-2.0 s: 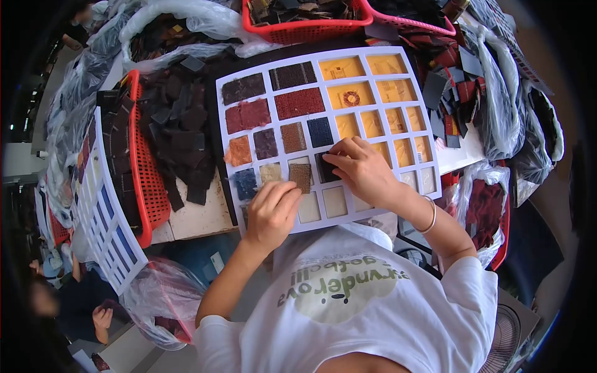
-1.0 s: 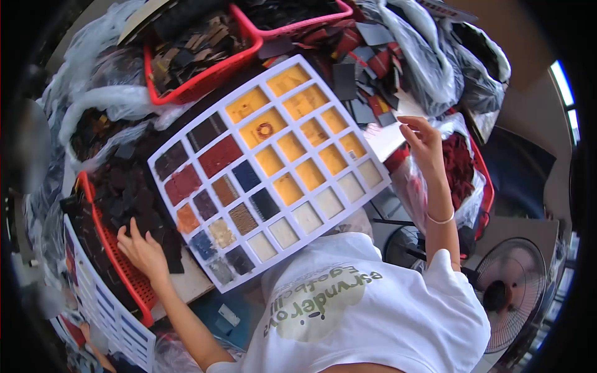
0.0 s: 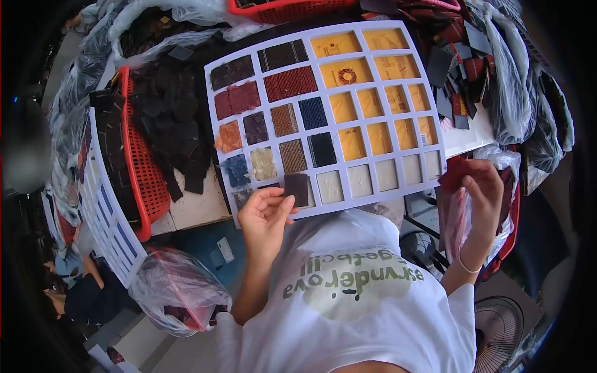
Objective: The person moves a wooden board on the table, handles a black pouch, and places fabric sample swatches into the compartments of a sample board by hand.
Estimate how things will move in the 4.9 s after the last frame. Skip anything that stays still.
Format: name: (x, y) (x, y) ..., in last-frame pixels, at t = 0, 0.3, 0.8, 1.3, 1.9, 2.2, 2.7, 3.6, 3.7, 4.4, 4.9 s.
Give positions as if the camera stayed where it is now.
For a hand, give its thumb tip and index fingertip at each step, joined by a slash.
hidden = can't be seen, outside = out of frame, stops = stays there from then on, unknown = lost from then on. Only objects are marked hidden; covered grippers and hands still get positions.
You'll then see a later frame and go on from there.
white sample board with yellow compartments: (326, 119) (326, 119) (326, 119) (329, 114) outside outside outside stops
white sample board with yellow compartments: hidden hidden hidden hidden (100, 203) (104, 218) (111, 219) (232, 144) (265, 112) (312, 105) (312, 105)
white sample board with blue compartments: (110, 207) (110, 207) (110, 207) (110, 207) (110, 211) (112, 221) (116, 231) (94, 229) (93, 226) (88, 212) (83, 197)
tan woven swatch: (293, 156) (293, 156) (293, 156) (293, 156) outside hidden hidden hidden hidden hidden hidden
black swatch: (323, 149) (323, 149) (323, 149) (323, 149) outside hidden hidden hidden hidden hidden hidden
dark gray-brown swatch: (297, 190) (297, 193) (302, 192) (302, 193) outside hidden hidden hidden hidden hidden hidden
dark red swatch: (454, 174) (330, 186) (328, 188) (331, 188) outside hidden hidden hidden hidden hidden hidden
left hand: (289, 198)/(281, 190) (294, 212)/(286, 199) (301, 209)/(297, 199) (178, 238)/(181, 230) (130, 265)/(132, 251) (144, 252)/(144, 237) (155, 256)/(156, 242) (124, 264)/(125, 261) (125, 270)/(127, 271) (87, 175)/(86, 185) (124, 132)/(127, 122)
right hand: (466, 180)/(468, 166) (338, 189)/(331, 174) (339, 204)/(331, 185) (399, 201)/(385, 196) (515, 15)/outside unknown

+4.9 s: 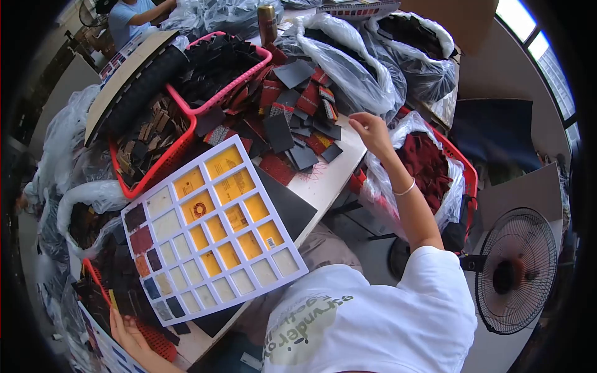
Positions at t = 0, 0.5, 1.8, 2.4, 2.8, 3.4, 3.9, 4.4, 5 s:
dark swatch with yellow edge: (114, 302) (143, 279) (149, 260) (161, 222) (168, 214) stops
left hand: (113, 312)/(111, 304) (128, 288)/(129, 283) (148, 277)/(146, 273) (152, 241)/(150, 240) (159, 227)/(156, 227) (166, 228)/(162, 229) (97, 220)/(93, 218) (89, 227)/(87, 225) (181, 271)/(177, 269)
right hand: (353, 121)/(356, 115) (325, 118)/(322, 101) (187, 226)/(185, 213) (188, 230)/(181, 217) (196, 231)/(190, 227) (185, 216)/(179, 213) (284, 134)/(284, 129) (366, 64)/(366, 60) (206, 234)/(200, 231)

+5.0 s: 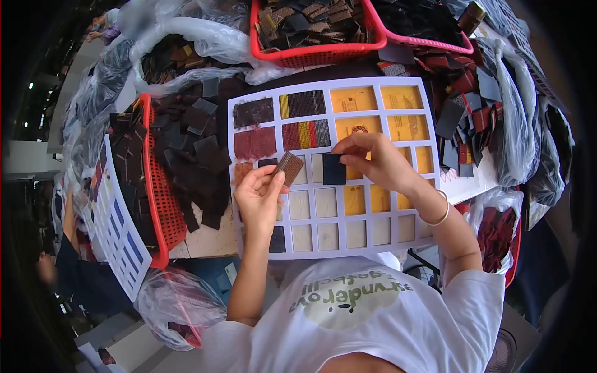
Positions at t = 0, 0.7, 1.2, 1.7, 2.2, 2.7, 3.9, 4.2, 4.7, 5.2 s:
navy swatch: (334, 169) (323, 169) stops
tan striped woven swatch: hidden hidden hidden hidden (289, 120) (298, 205) (299, 199) stops
black swatch: hidden hidden hidden hidden (361, 129) (324, 204) (323, 191) (324, 198) stops
left hand: (279, 174)/(274, 168) (290, 189)/(290, 172) (294, 184)/(294, 170) (299, 30)/(298, 16) (291, 110)/(288, 97) (293, 209)/(291, 195) (299, 213)/(305, 200) (214, 155)/(209, 142) (197, 151)/(190, 145) (284, 225)/(283, 218)
right hand: (348, 160)/(341, 151) (328, 171)/(322, 159) (329, 182)/(326, 174) (439, 20)/(445, 18) (378, 130)/(375, 117) (327, 236)/(321, 224) (327, 217)/(324, 207) (471, 205)/(474, 199) (492, 214)/(498, 209) (490, 209)/(498, 202)

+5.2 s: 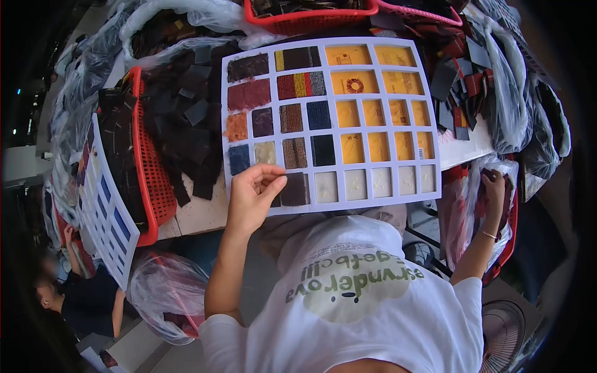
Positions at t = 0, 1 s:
left hand: (283, 179)/(281, 172) (296, 189)/(304, 170)
right hand: (487, 176)/(494, 170) (370, 199)/(368, 188)

